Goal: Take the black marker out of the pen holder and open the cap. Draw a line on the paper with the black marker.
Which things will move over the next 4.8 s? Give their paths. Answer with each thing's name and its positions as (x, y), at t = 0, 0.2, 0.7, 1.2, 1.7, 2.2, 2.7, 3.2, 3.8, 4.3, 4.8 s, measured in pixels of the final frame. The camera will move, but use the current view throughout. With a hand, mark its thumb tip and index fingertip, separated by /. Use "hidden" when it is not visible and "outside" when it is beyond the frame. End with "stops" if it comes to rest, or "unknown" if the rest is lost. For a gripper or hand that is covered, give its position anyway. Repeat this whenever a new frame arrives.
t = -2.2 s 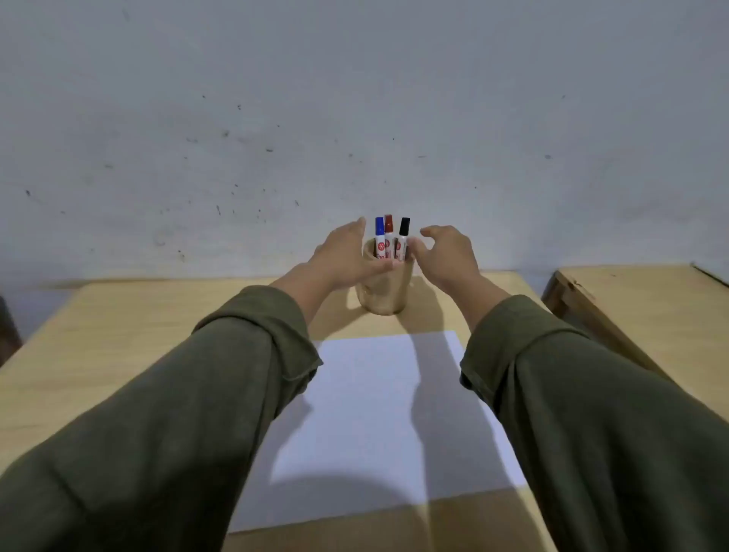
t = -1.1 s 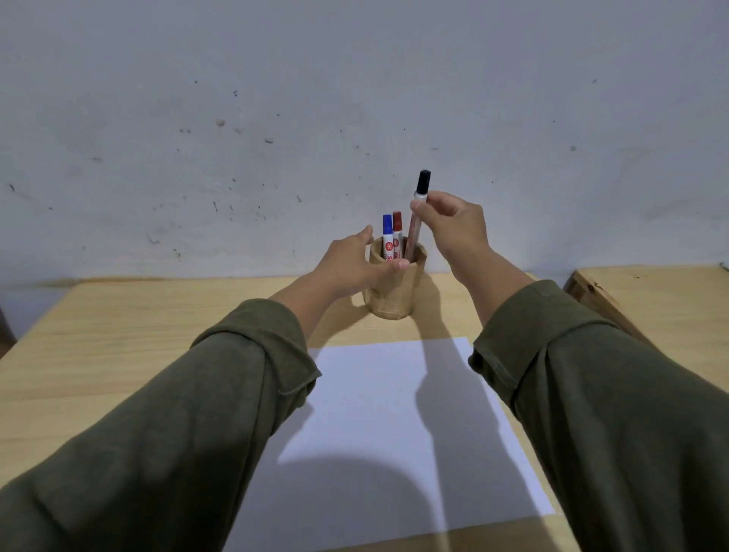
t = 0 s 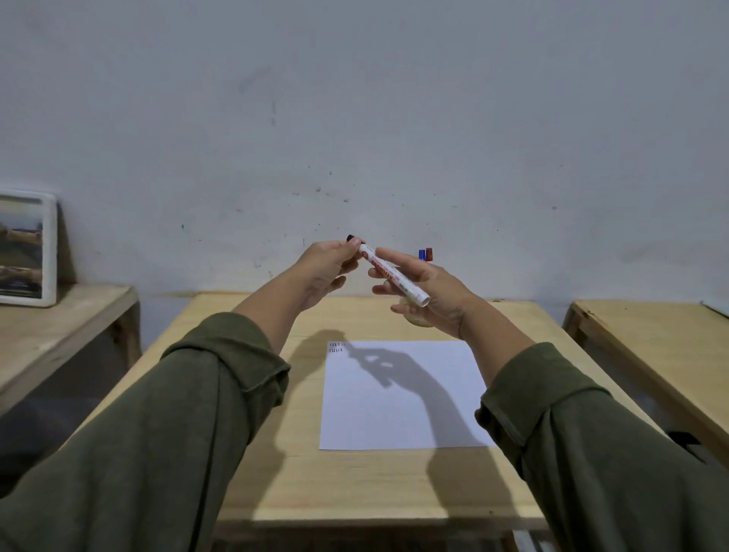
black marker: (391, 273) (406, 254) (414, 266) (391, 277) (432, 274) (409, 316) (398, 319) (386, 325) stops
black marker cap: (352, 240) (353, 248) (368, 271) (346, 283) (310, 313) (307, 350) stops
left hand: (361, 241)/(368, 252) (363, 246)/(367, 252) (367, 263)/(375, 268) (345, 277)/(352, 283) (312, 314)/(315, 313) (311, 352)/(306, 355) (312, 349)/(303, 331) (339, 387)/(333, 365) stops
right hand: (390, 284)/(372, 254) (392, 258)/(386, 242) (402, 261)/(395, 265) (378, 273)/(371, 275) (422, 266)/(413, 270) (400, 310)/(394, 315) (388, 314)/(382, 317) (367, 326)/(364, 333) (361, 330)/(359, 339) stops

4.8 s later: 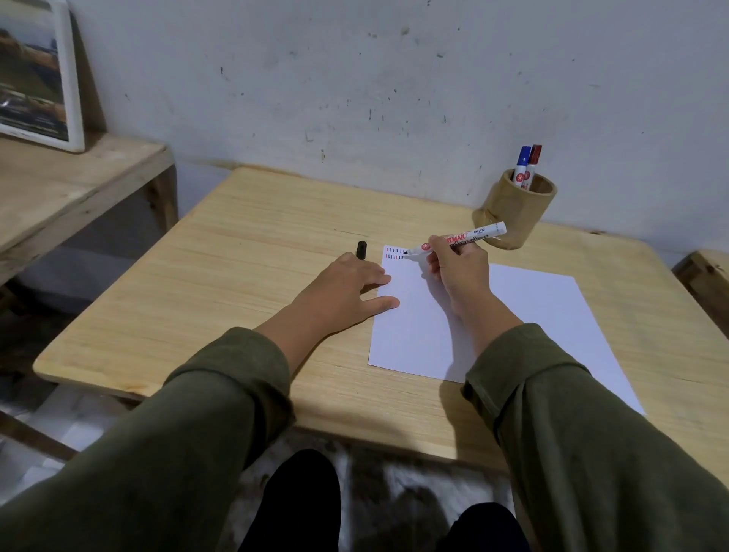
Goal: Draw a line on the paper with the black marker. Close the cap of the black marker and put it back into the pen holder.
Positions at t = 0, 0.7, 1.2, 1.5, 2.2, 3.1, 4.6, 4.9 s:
black marker: (456, 240) (485, 222) (511, 198) (525, 182) (537, 162) (536, 149) (572, 147) (561, 158)
black marker cap: (361, 249) (361, 246) (409, 192) (428, 179) (451, 168) (456, 144) (594, 116) (574, 132)
left hand: (396, 299)/(389, 272) (361, 250)/(369, 240) (404, 198)/(405, 187) (422, 187)/(424, 174) (443, 175)/(445, 166) (450, 149)/(458, 140) (546, 204)/(502, 159) (543, 201)/(518, 166)
right hand: (434, 238)/(426, 248) (457, 217)/(455, 225) (473, 192)/(472, 200) (480, 177)/(479, 186) (485, 163)/(482, 171) (477, 151)/(473, 192) (551, 158)/(555, 164) (542, 168)/(544, 174)

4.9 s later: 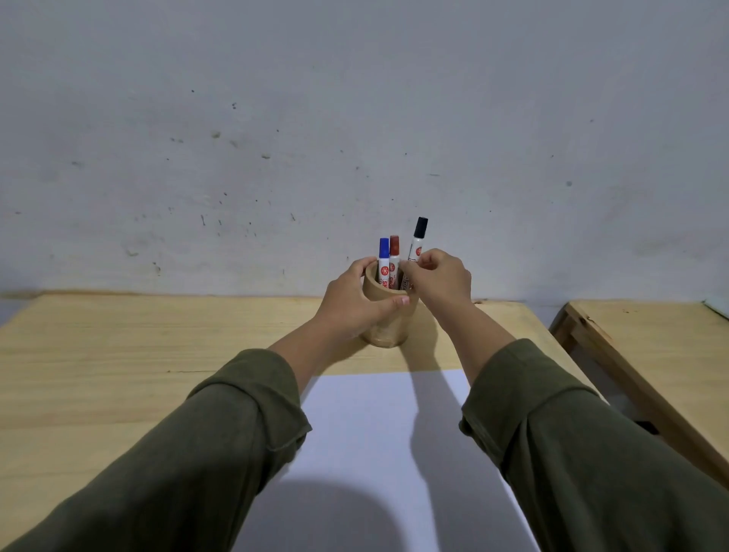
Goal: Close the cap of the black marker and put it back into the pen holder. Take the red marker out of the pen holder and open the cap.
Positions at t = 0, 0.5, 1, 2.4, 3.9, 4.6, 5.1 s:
black marker: (413, 256) (405, 272) stops
black marker cap: (420, 228) (411, 248) (403, 248) stops
red marker: (394, 270) (394, 270) (392, 269) (378, 315) (319, 320) (344, 369) (323, 384)
red marker cap: (394, 245) (394, 245) (393, 244) (360, 236) (222, 325) (187, 385) (172, 410)
left hand: (410, 299)/(382, 258) (408, 299)/(383, 258) (408, 298)/(383, 258) (342, 208)/(354, 200) (225, 294)/(257, 306) (164, 386)/(171, 379) (201, 408)/(198, 399)
right hand: (404, 259)/(410, 261) (404, 255)/(418, 238) (392, 250)/(395, 235) (367, 255)/(359, 250) (289, 296)/(271, 301) (332, 329)/(311, 344) (304, 356)/(297, 362)

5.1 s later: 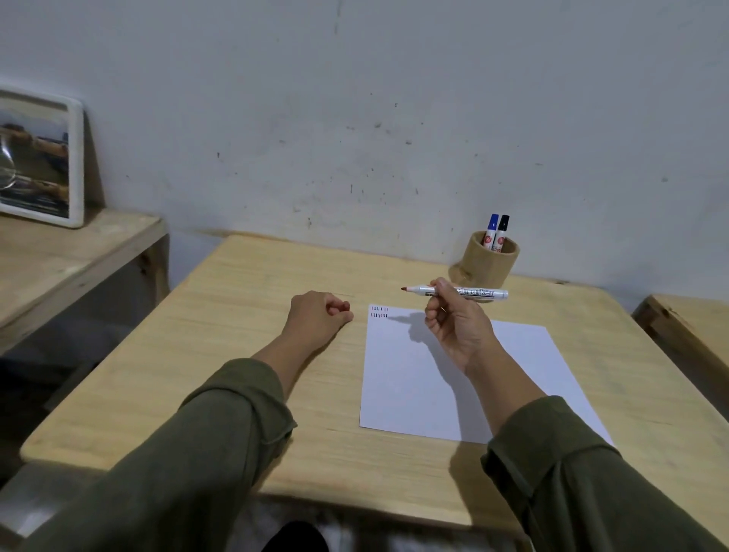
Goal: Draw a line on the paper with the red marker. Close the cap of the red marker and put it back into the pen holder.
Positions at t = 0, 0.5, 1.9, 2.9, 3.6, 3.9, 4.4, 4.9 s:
red marker: (456, 293) (464, 298) (432, 296) (446, 292) (475, 265) (488, 252) (488, 246) (496, 247)
red marker cap: (336, 310) hidden (345, 308) hidden (382, 258) (409, 249) (421, 245) (434, 250)
left hand: (352, 313)/(346, 309) (380, 342)/(374, 321) (385, 353)/(378, 326) (371, 327)/(362, 305) (375, 261)/(381, 252) (401, 253)/(407, 243) (413, 247)/(420, 240) (428, 251)/(435, 245)
right hand: (434, 282)/(430, 284) (437, 286)/(434, 288) (405, 304)/(402, 309) (414, 290)/(414, 290) (438, 257)/(438, 261) (448, 244)/(447, 247) (448, 241)/(447, 243) (457, 240)/(453, 249)

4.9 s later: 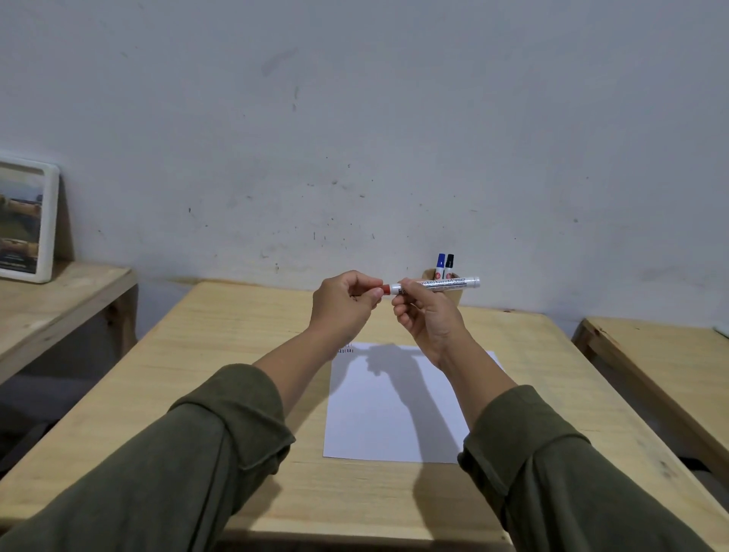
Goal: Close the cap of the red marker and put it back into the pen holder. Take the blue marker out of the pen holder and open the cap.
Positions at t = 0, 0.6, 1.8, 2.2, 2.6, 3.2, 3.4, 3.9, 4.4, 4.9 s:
red marker: (429, 285) (411, 276) (470, 250) (459, 266) (457, 277) (451, 277) (453, 277) (441, 276) stops
red marker cap: (383, 289) (370, 278) (485, 225) (465, 247) (466, 260) (458, 260) (457, 259) (440, 260) stops
blue marker: (439, 274) (439, 274) (439, 274) (439, 274) (439, 274) (439, 274) (439, 274) (439, 274) (438, 268) (446, 242)
blue marker cap: (441, 261) (441, 261) (441, 261) (441, 261) (441, 261) (441, 261) (441, 261) (441, 261) (442, 250) (450, 204)
left hand: (377, 290)/(383, 285) (365, 276)/(370, 272) (459, 297)/(425, 259) (453, 292)/(429, 263) (453, 292)/(433, 265) (454, 293)/(434, 266) (454, 294)/(435, 267) (456, 290)/(435, 266) (455, 290)/(434, 265) (420, 245)/(414, 234)
right hand: (401, 280)/(398, 287) (389, 271)/(390, 281) (466, 248)/(470, 250) (454, 272)/(457, 277) (451, 283)/(453, 275) (446, 259)/(453, 265) (450, 254)/(453, 261) (433, 263)/(433, 248) (432, 255)/(441, 253) (443, 210)/(457, 209)

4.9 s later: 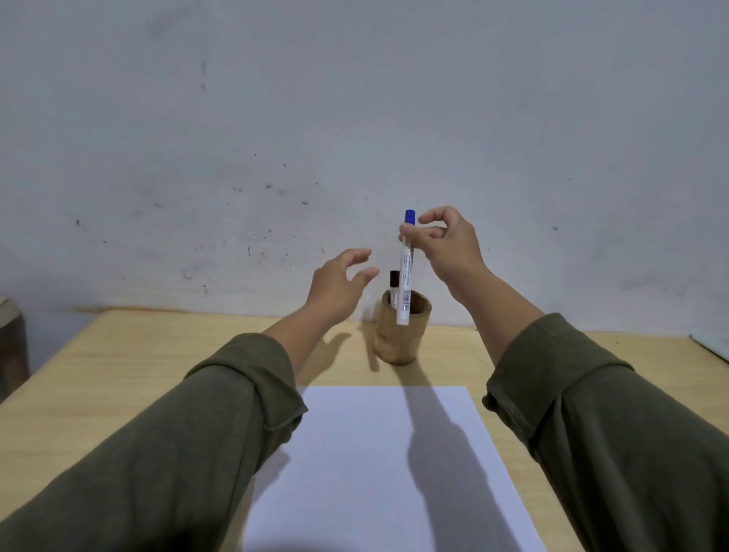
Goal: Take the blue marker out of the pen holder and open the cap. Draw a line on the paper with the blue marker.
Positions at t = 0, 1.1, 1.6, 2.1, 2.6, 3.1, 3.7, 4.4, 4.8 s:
blue marker: (406, 267) (324, 339) (355, 315) (388, 327) (361, 359) (368, 363) (352, 367) stops
blue marker cap: (410, 217) (253, 312) (278, 332) (217, 365) (233, 391) (233, 401) stops
left hand: (376, 267)/(369, 250) (251, 291)/(270, 296) (263, 313)/(284, 332) (212, 364)/(217, 365) (241, 397)/(235, 394) (261, 406)/(249, 381) (281, 457)/(277, 420) stops
right hand: (401, 224)/(419, 222) (311, 361)/(274, 329) (325, 318)/(316, 323) (369, 320)/(358, 330) (344, 350)/(334, 360) (342, 360)/(338, 364) (322, 374)/(317, 389) stops

